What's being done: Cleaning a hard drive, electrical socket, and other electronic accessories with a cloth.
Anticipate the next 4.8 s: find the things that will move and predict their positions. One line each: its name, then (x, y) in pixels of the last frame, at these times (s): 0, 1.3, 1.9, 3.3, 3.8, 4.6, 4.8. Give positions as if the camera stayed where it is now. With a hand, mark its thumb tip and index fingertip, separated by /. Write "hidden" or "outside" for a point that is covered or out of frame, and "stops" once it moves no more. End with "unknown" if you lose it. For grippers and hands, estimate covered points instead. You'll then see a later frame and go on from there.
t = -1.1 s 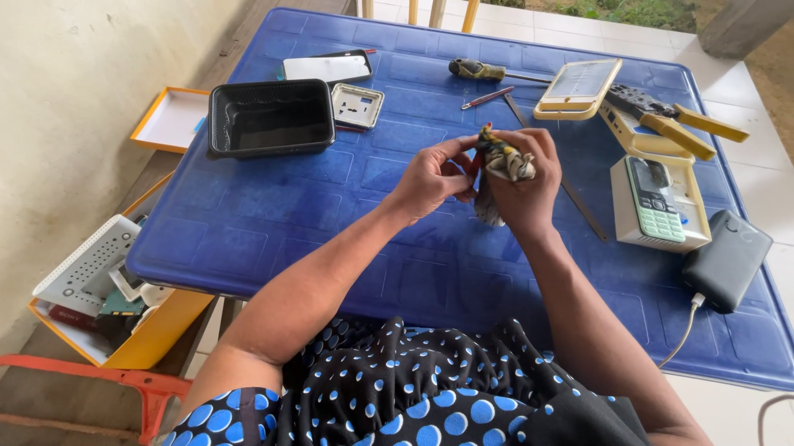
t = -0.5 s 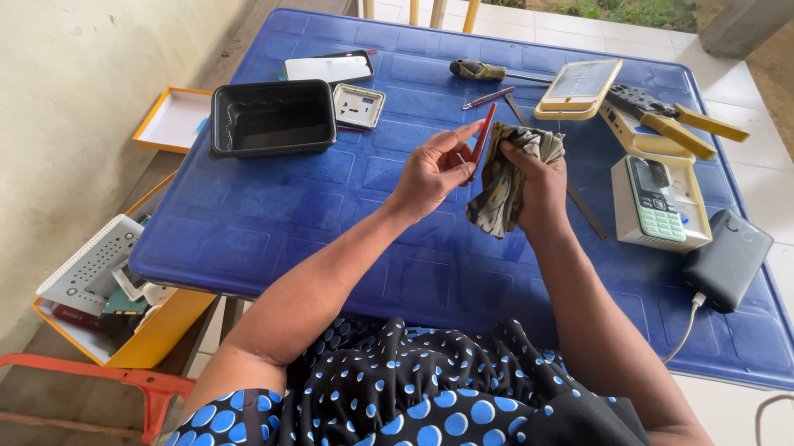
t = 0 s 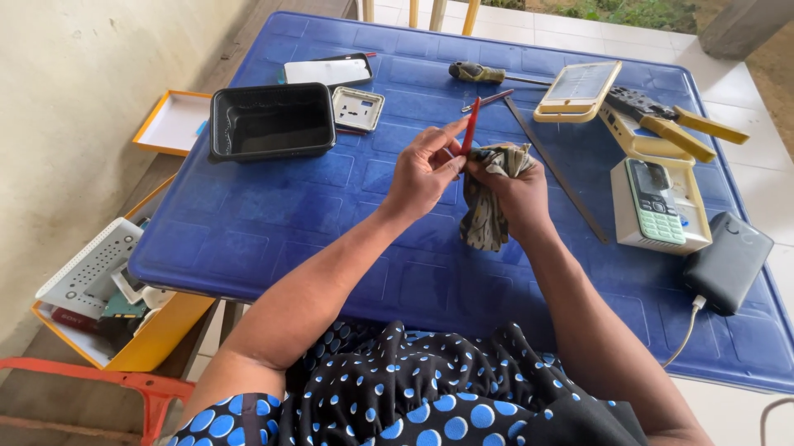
patterned cloth: (490, 192) (492, 188) (490, 199) (491, 194) (503, 187) (452, 213) (447, 222)
thin red plastic cover: (470, 130) (446, 128) stops
left hand: (465, 160)/(470, 118) (450, 137)/(449, 131) stops
right hand: (472, 161)/(478, 156) (480, 158)/(487, 151) (478, 166)/(477, 165) (476, 162)/(476, 159) (489, 169)/(503, 155) (452, 221)/(441, 198) (452, 236)/(435, 214)

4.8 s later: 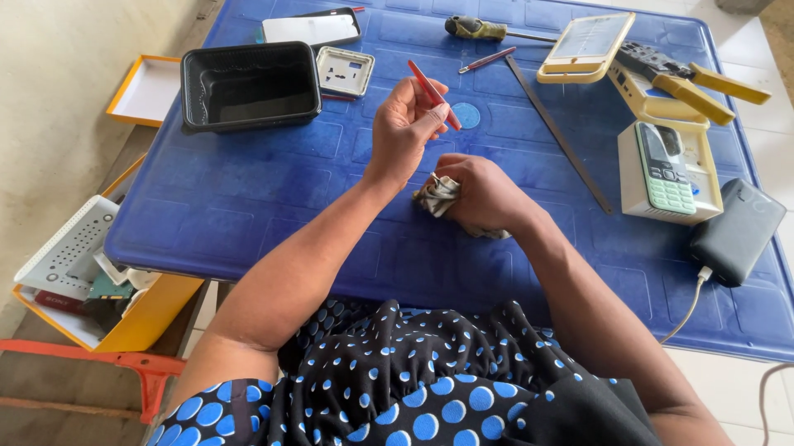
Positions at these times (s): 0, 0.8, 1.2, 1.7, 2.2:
patterned cloth: (443, 197) (493, 144) (506, 135) (522, 131) (512, 140)
thin red plastic cover: (434, 94) (465, 121) (475, 142) (476, 132) (481, 135)
left hand: (444, 104)/(445, 92) (469, 137)/(473, 94) (476, 157)/(491, 127) (480, 151)/(491, 105) (478, 156)/(487, 97)
right hand: (448, 212)/(430, 188) (469, 131)/(479, 111) (487, 118)/(501, 99) (514, 101)/(524, 92) (498, 113)/(506, 103)

